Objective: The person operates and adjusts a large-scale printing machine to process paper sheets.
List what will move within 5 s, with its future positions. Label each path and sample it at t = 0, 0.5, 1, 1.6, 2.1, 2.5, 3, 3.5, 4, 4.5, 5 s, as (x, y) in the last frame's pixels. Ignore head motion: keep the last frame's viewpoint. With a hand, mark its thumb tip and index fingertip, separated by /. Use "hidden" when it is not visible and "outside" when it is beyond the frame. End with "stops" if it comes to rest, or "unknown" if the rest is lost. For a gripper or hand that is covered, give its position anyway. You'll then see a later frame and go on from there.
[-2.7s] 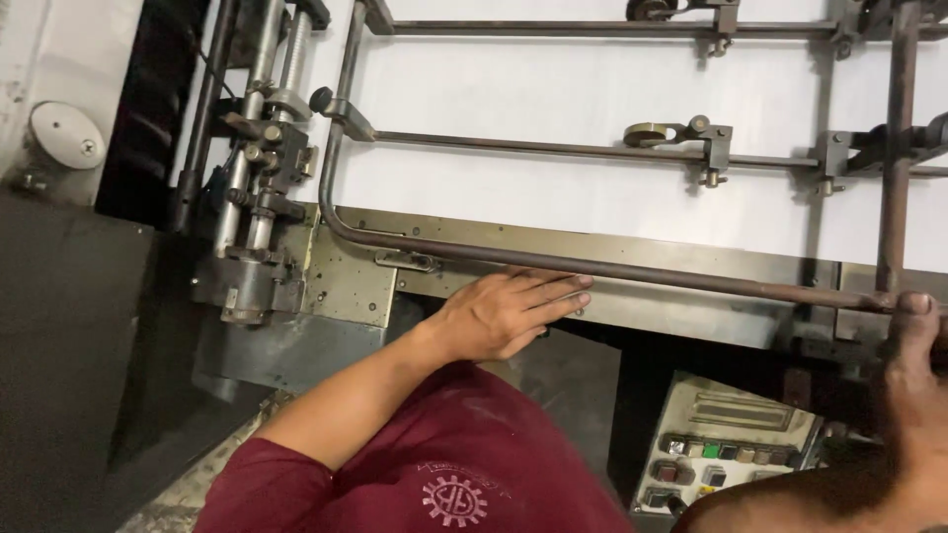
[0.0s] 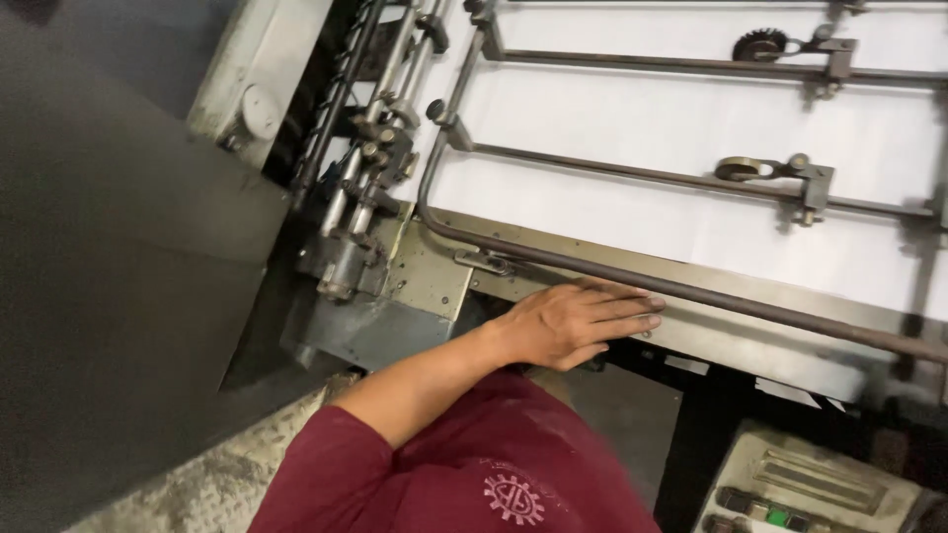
left hand: (597, 344)/(656, 319) (647, 369)/(704, 343) (655, 376)/(711, 350) (652, 373)/(706, 348) (647, 372)/(702, 345) (640, 370)/(693, 341) (639, 369)/(695, 341) (640, 368)/(695, 341) (638, 366)/(691, 339) (636, 363)/(690, 337) (616, 358)/(669, 328)

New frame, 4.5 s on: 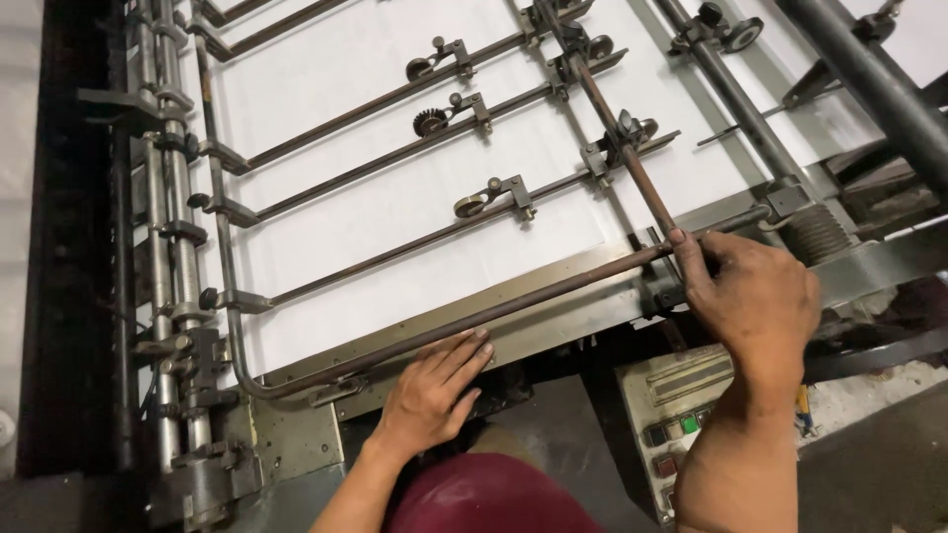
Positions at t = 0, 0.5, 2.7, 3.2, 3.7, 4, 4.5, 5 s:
left hand: (474, 392)/(488, 347) (457, 399)/(468, 352) (445, 393)/(456, 345) (442, 393)/(453, 343) (440, 397)/(457, 353) (448, 398)/(460, 352) stops

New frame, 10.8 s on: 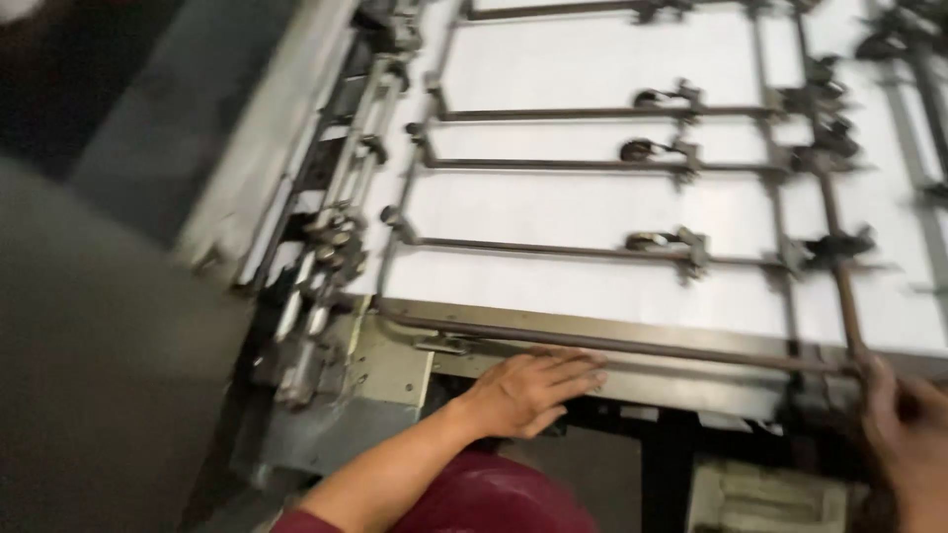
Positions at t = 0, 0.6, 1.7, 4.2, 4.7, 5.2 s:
left hand: (557, 412)/(601, 378) (584, 424)/(624, 392) (581, 424)/(622, 392) (541, 408)/(585, 377) stops

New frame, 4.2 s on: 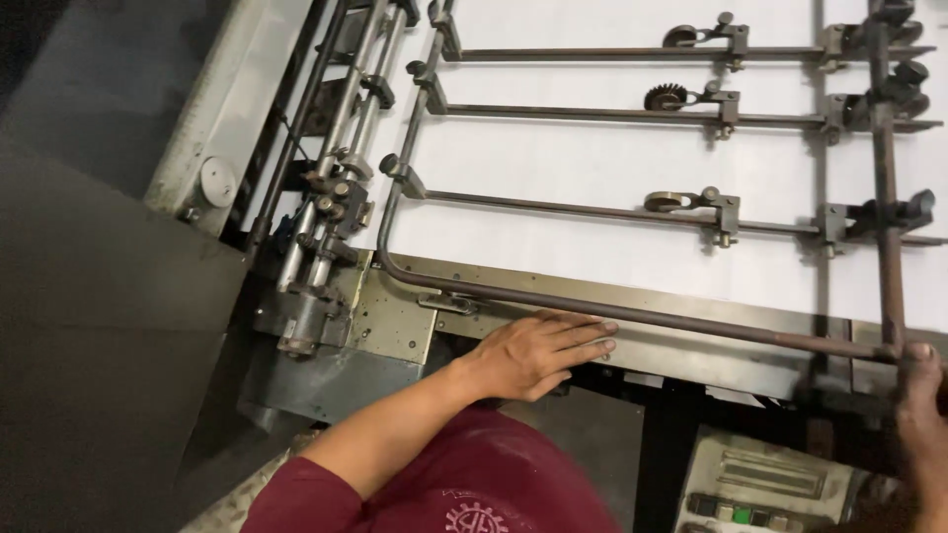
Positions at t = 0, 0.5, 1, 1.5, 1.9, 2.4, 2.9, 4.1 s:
left hand: (562, 374)/(611, 345) (563, 377)/(612, 343) (565, 376)/(611, 343) (565, 379)/(612, 347) (585, 385)/(632, 356) stops
right hand: (912, 350)/(893, 364) (904, 354)/(904, 375) (905, 355)/(906, 370) (908, 360)/(909, 380) outside outside stops

